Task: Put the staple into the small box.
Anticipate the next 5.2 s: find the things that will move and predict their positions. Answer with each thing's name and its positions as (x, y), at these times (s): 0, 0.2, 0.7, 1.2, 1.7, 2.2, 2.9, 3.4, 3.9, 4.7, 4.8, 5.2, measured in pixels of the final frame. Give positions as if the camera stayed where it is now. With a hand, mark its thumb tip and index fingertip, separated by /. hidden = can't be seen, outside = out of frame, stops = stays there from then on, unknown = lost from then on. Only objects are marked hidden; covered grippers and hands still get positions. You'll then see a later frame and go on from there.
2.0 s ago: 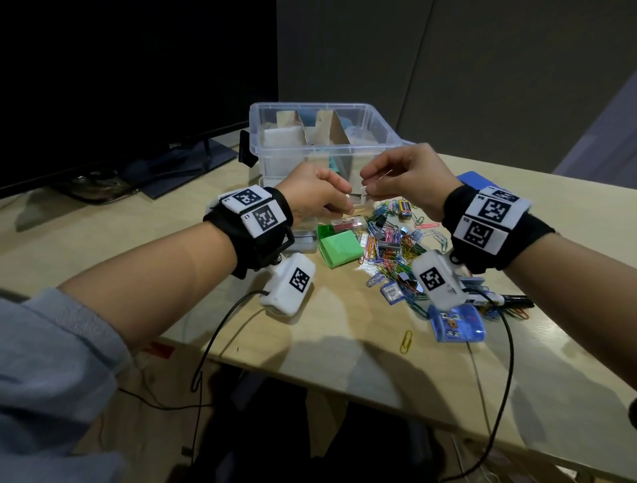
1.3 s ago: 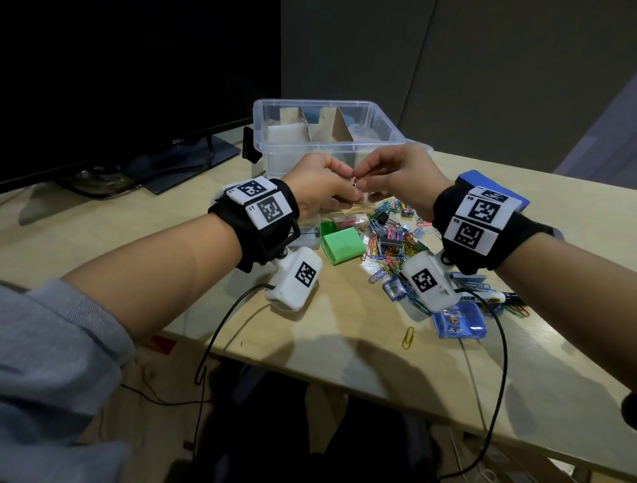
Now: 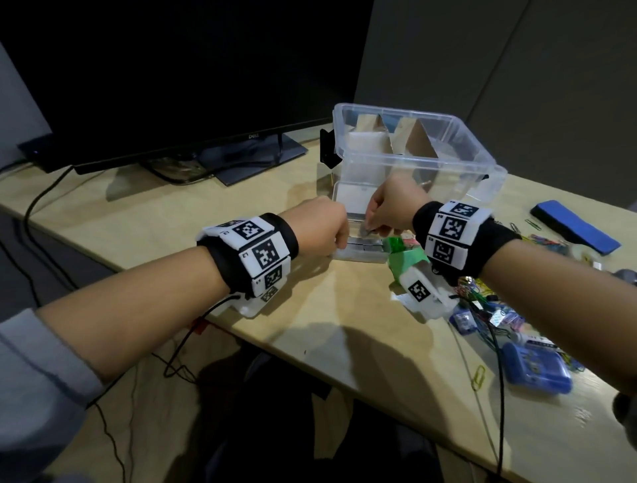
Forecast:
silver staple strip: hidden hidden hidden hidden hidden hidden hidden hidden hidden (436, 231) (437, 224) (408, 195)
silver staple strip: hidden hidden hidden hidden hidden hidden hidden hidden hidden (475, 237) (475, 228) (430, 190)
left hand: (332, 237)/(343, 243) (334, 244)/(347, 249) (335, 245)/(347, 251) (335, 244)/(347, 250) (335, 243)/(346, 251) (334, 240)/(345, 250) (414, 240)/(412, 242) (444, 266)/(439, 246) (437, 267)/(438, 253) (436, 218)/(444, 222) (433, 219)/(436, 218) (398, 192)/(409, 189)
right hand: (368, 226)/(373, 225) (366, 227)/(370, 226) (363, 224)/(368, 224) (375, 217)/(375, 226) (369, 219)/(368, 231) (373, 219)/(369, 230) (496, 246)/(497, 245) (465, 257)/(453, 242) (459, 270)/(460, 255) (487, 248)/(492, 237) (488, 235)/(493, 227) (448, 189)/(446, 188)

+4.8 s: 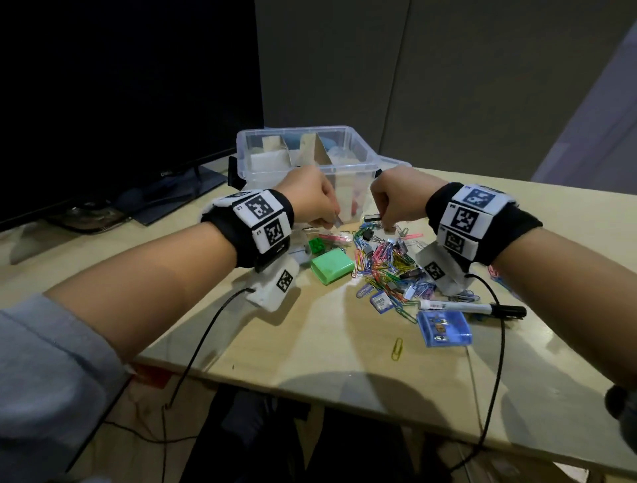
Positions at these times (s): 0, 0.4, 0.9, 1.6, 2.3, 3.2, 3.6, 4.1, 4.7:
silver staple strip: (338, 221) (304, 200) (277, 201) (261, 204) (266, 192) (281, 251) (282, 251) hidden hidden
silver staple strip: (372, 218) (319, 192) (285, 197) (257, 196) (274, 195) (290, 232) (291, 240) (271, 234) (267, 248)
left hand: (334, 217)/(336, 216) (294, 200)/(304, 195) (265, 198)/(279, 189) (258, 213)/(257, 198) (269, 200)/(266, 187) (259, 276)/(273, 257) (258, 274)/(268, 259) (237, 233)/(239, 232) (247, 254)/(249, 246)
right hand: (385, 222)/(384, 214) (334, 188)/(330, 188) (295, 192)/(291, 192) (265, 202)/(258, 187) (274, 187)/(274, 192) (300, 226)/(294, 229) (299, 226)/(294, 232) (279, 228)/(276, 230) (272, 237)/(267, 241)

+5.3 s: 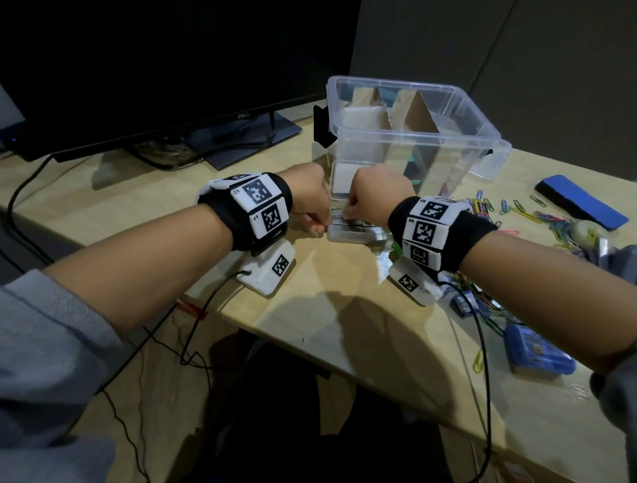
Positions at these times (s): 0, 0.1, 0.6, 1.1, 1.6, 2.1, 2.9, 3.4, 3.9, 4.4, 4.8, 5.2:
light green plastic case: (414, 253) (414, 253) (414, 253) (414, 253) (414, 253) (446, 252) (435, 251) (416, 251) stops
silver staple strip: hidden hidden hidden hidden hidden hidden (471, 222) (474, 206) (453, 200) (377, 179) (349, 199) (357, 211)
left hand: (326, 222)/(322, 215) (325, 222)/(322, 216) (328, 223)/(325, 218) (325, 223)/(323, 219) (340, 203)/(338, 195) (439, 267)/(448, 232) (424, 278)/(443, 232) (473, 207)/(469, 208) (449, 214)/(449, 201) (374, 183)/(386, 175) (349, 202)/(347, 190) (353, 213)/(357, 204)
right hand: (343, 209)/(355, 203) (343, 206)/(354, 200) (342, 207)/(359, 202) (339, 204)/(355, 200) (407, 190)/(398, 192) (505, 242)/(475, 217) (473, 227)/(473, 219) (476, 214)/(474, 199) (456, 207)/(456, 196) (456, 249)/(448, 236) (455, 243)/(451, 230) (453, 234)/(456, 227)

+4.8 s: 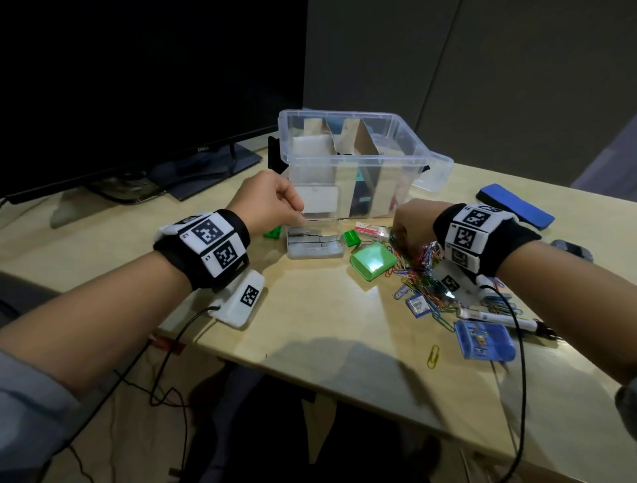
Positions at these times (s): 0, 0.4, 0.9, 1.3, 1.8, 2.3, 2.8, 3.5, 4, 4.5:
silver staple strip: (304, 219) (313, 230) (328, 217) (324, 204) (314, 237) (318, 243) (318, 244) hidden hidden hidden
silver staple strip: hidden hidden (349, 217) (327, 202) (332, 227) (327, 234) (326, 235) (326, 238) hidden hidden
left hand: (304, 221)/(301, 211) (310, 231)/(312, 222) (330, 224)/(323, 211) (324, 207)/(319, 196) (309, 235)/(311, 232) (294, 258)/(305, 261) (291, 259)/(309, 258) (290, 257)/(313, 255) (295, 256)/(312, 258) (309, 267)/(317, 254)
right hand: (408, 252)/(403, 240) (405, 244)/(407, 237) (371, 214)/(370, 208) (322, 206)/(319, 197) (337, 225)/(334, 222) (330, 224)/(327, 223) (328, 225)/(324, 222) (330, 233)/(330, 231) (358, 216)/(351, 221) (451, 241)/(435, 239)

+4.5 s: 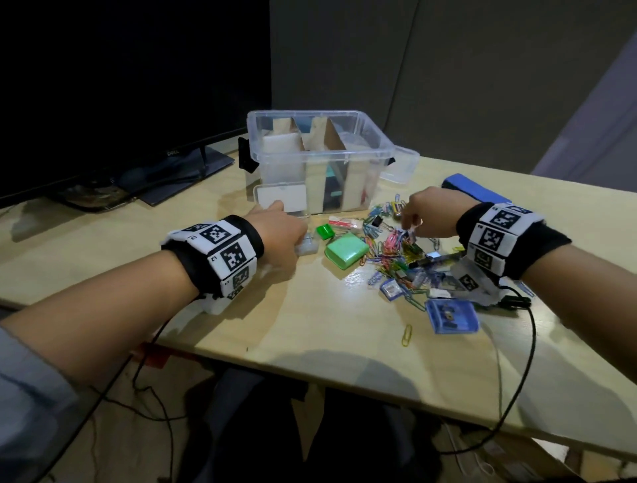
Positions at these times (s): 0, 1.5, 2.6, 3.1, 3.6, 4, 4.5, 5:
short silver staple strip: hidden hidden (386, 192) (386, 190) (401, 177) (398, 171) (391, 156) (386, 152)
left hand: (285, 261)/(293, 249) (377, 255)/(382, 248) (377, 194)/(382, 192) (379, 191)/(384, 185) (395, 175)/(403, 169) (394, 168)/(402, 162) (386, 156)/(387, 145) (384, 150)/(374, 137)
right hand: (418, 227)/(404, 226) (429, 261)/(422, 247) unknown

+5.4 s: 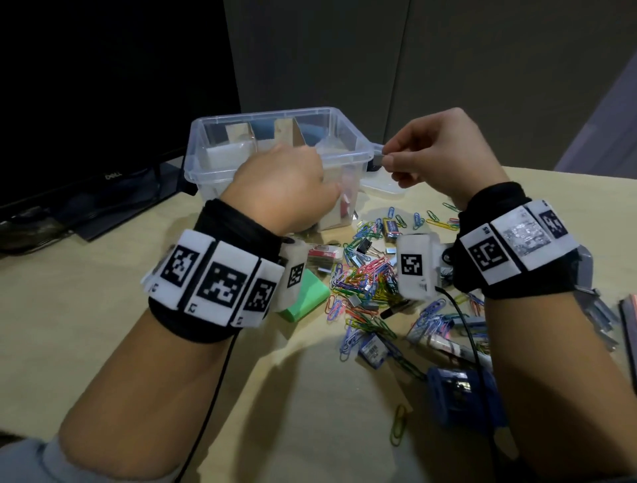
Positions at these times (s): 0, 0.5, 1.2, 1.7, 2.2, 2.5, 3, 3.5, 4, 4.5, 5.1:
clear lid with black handle: (379, 174) (379, 174) (399, 148) (406, 150) (425, 182) (399, 183) stops
small clear hinged staple box: (219, 230) (219, 230) (219, 230) (219, 230) (219, 230) (219, 230) (226, 269) (253, 262) (251, 267) stops
short silver staple strip: (378, 159) (382, 160) (482, 152) (491, 156) (463, 154) (447, 155) (358, 165) (267, 236) (247, 272) stops
left hand: (337, 173)/(303, 196) (303, 151)/(289, 152) (408, 175)/(403, 187) (417, 206)/(419, 203) (417, 211)/(418, 198) (364, 199)/(379, 182) (221, 269)/(231, 202) (230, 258)/(254, 200) (233, 260)/(254, 210) (234, 258)/(256, 214) (230, 258)/(256, 216)
right hand: (385, 157)/(386, 157) (389, 155)/(390, 155) (491, 146)/(491, 149) (496, 148)/(500, 153) (472, 143)/(474, 146) (450, 148)/(456, 150) (363, 162)/(364, 159) (268, 236)/(272, 229) (248, 267)/(246, 264) (315, 214)/(314, 218) (315, 248)/(321, 225)

